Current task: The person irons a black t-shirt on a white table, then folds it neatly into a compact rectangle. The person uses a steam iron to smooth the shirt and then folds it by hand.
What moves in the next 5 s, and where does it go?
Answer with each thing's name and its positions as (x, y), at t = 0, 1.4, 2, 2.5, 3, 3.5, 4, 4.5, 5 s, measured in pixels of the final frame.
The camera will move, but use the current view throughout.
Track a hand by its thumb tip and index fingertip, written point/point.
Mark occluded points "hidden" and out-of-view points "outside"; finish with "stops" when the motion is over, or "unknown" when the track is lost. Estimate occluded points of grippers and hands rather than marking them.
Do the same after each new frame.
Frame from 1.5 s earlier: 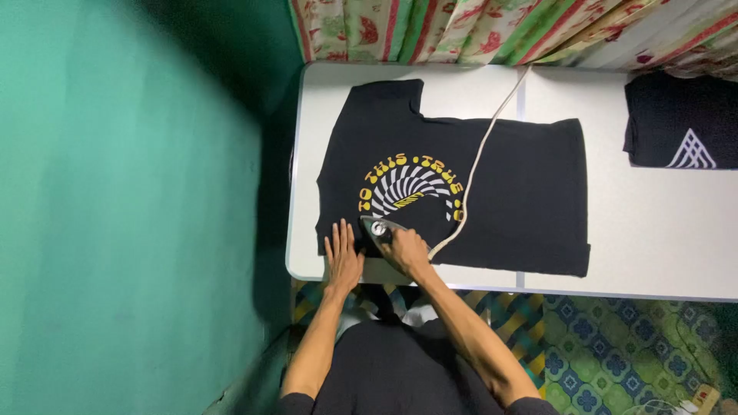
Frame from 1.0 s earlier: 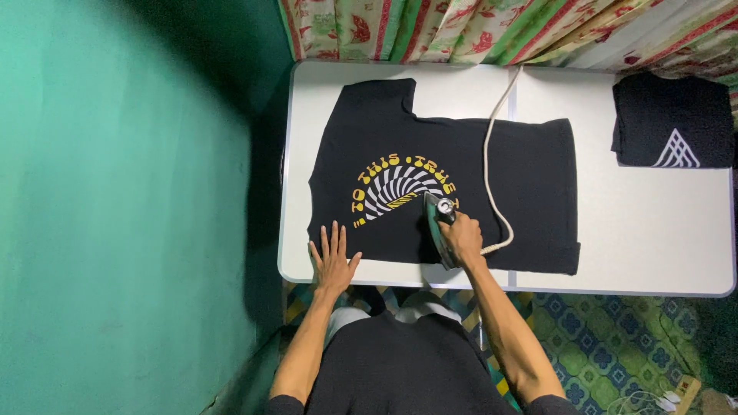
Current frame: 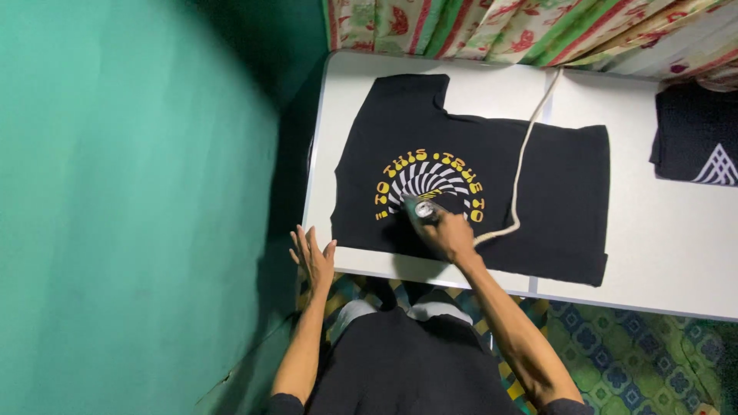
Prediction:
corded steam iron: (430, 222) (439, 240) (424, 236) (440, 232) (471, 227) (371, 241) (370, 245) (406, 235) (394, 234)
left hand: (335, 240)/(313, 225) (331, 244)/(326, 223) (372, 248)/(360, 222) (373, 249)/(362, 223) (370, 245)/(359, 223) (322, 244)/(303, 234) (335, 239)/(307, 228) (330, 244)/(308, 229) (331, 240)/(298, 229)
right hand: (426, 228)/(436, 221) (436, 241)/(447, 237) (421, 240)/(430, 234) (434, 235)/(444, 229) (465, 223)/(475, 219) (376, 244)/(378, 240) (370, 246)/(373, 244) (410, 239)/(413, 237) (404, 240)/(407, 239)

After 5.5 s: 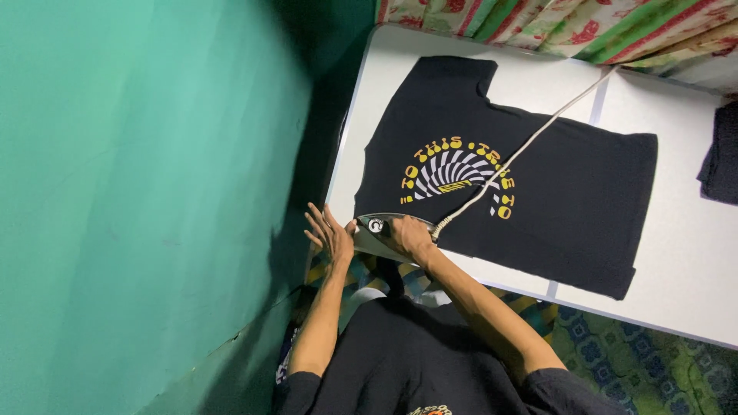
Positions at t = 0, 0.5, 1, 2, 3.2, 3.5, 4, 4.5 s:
corded steam iron: (392, 233) (453, 220) (439, 223) (505, 216) (426, 215) (396, 232) (391, 236) (465, 224)
left hand: (356, 220)/(324, 205) (356, 222)/(337, 203) (399, 225)/(390, 197) (421, 235)/(410, 200) (362, 222)/(336, 204) (358, 223)/(328, 204) (353, 228)/(336, 206) (355, 222)/(338, 197)
right hand: (396, 232)/(399, 230) (447, 220)/(462, 219) (431, 231)/(442, 226) (499, 211)/(513, 209) (420, 223)/(429, 210) (400, 230)/(404, 231) (394, 239)/(399, 237) (459, 222)/(473, 220)

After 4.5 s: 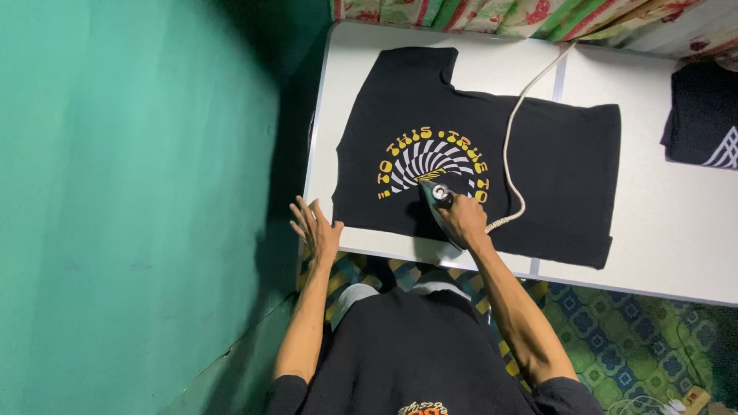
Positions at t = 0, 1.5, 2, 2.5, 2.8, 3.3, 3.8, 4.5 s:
corded steam iron: (444, 211) (469, 209) (428, 208) (385, 225) (443, 211) (416, 216) (487, 197) (482, 194)
left hand: (335, 224)/(315, 201) (405, 232)/(388, 200) (342, 228)/(321, 214) (338, 228)/(300, 219) (338, 230)/(298, 216) (390, 227)/(383, 195) (384, 221)/(365, 191) (366, 221)/(356, 199)
right hand: (438, 210)/(452, 206) (464, 207)/(477, 206) (425, 215)/(434, 207) (388, 230)/(392, 225) (439, 214)/(454, 207) (411, 225)/(423, 217) (487, 186)/(493, 192) (476, 191)/(488, 190)

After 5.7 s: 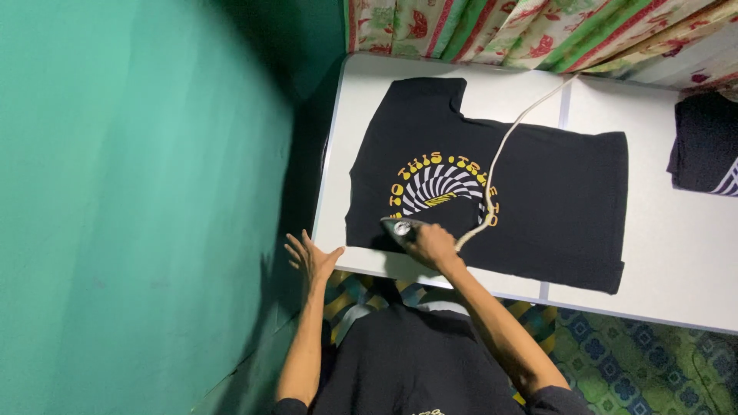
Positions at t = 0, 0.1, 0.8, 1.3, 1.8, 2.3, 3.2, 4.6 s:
corded steam iron: (412, 239) (427, 237) (453, 237) (454, 228) (526, 240) (619, 259) (628, 195) (510, 185)
left hand: (345, 249)/(302, 231) (345, 250)/(306, 228) (394, 237)/(383, 210) (428, 244)/(427, 214) (435, 240)/(425, 211) (431, 235)/(423, 211) (525, 229)/(508, 199) (420, 201)/(414, 177)
right hand: (415, 241)/(419, 242) (427, 242)/(436, 234) (450, 243)/(458, 237) (450, 228)/(460, 228) (523, 235)/(531, 239) (623, 250)/(623, 258) (631, 189)/(635, 192) (506, 185)/(515, 177)

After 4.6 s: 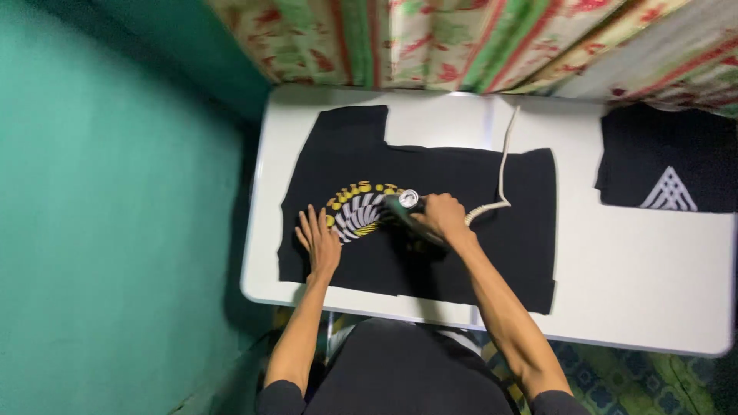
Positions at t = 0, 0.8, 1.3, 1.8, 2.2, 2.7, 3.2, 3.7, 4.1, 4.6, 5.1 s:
corded steam iron: (417, 214) (343, 196) (325, 195) (407, 185) (363, 179) (473, 187) (416, 205) (516, 209) (487, 186) (515, 175) (539, 179)
left hand: (333, 232)/(323, 209) (288, 234)/(281, 212) (296, 207)/(289, 185) (305, 203)/(298, 183) (330, 171)/(322, 146) (334, 169)/(326, 142) (361, 196)/(359, 172) (333, 188)/(325, 165) (379, 163)/(384, 151) (428, 165)/(427, 139) (436, 170)/(441, 147)
right hand: (411, 216)/(425, 205) (357, 201)/(363, 205) (340, 196)/(343, 197) (402, 184)/(419, 182) (356, 188)/(373, 182) (469, 186)/(484, 191) (404, 212)/(417, 212) (511, 201)/(528, 208) (476, 189)/(489, 192) (505, 180)/(517, 184) (526, 184)/(537, 193)

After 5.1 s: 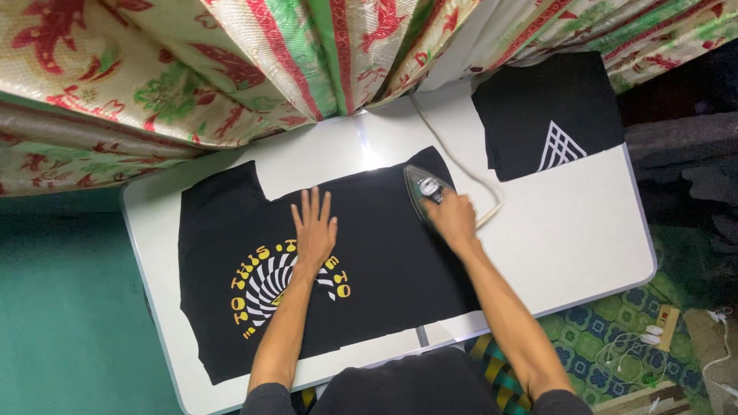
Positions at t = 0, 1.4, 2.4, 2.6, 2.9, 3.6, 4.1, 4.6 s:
corded steam iron: (431, 197) (477, 123) (484, 154) (469, 160) stops
black t-shirt with yellow lettering and spiral print: (327, 269) (327, 269) (327, 269) (327, 269) (327, 269) (327, 269) (314, 284) (310, 279)
left hand: (335, 217)/(330, 192) (334, 225)/(318, 203) (282, 254)/(264, 235) (241, 283)/(221, 268) (229, 314)/(211, 297) (202, 315)/(190, 303) (212, 238)/(202, 222) (206, 223)/(198, 224)
right hand: (424, 201)/(440, 202) (469, 127)/(483, 149) (476, 164)/(494, 159) (465, 195)/(496, 181) (386, 251)/(400, 225) (393, 230)/(413, 208) (401, 168)/(396, 160) (404, 159)/(404, 159)

